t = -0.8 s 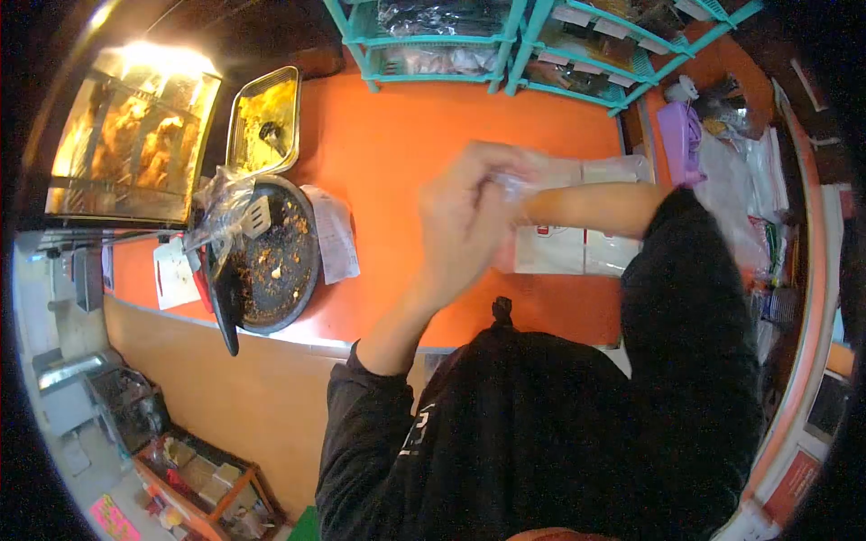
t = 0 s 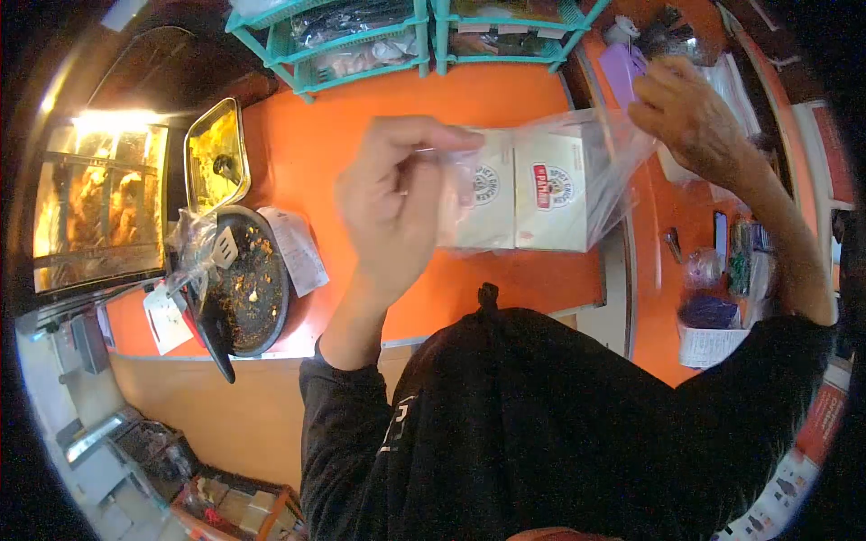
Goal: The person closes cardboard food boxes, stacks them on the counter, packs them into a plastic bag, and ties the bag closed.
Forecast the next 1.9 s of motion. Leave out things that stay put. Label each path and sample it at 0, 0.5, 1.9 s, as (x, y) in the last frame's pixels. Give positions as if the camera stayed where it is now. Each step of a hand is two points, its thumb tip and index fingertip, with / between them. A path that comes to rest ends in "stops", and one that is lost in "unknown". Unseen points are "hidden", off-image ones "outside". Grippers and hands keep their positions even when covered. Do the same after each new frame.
clear plastic bag: (539, 183) (510, 192) (507, 186)
left hand: (422, 158)/(446, 126) (509, 192)/(508, 154) (529, 148)/(526, 148)
right hand: (654, 123)/(647, 116) (520, 222)/(533, 159) (494, 219)/(525, 143)

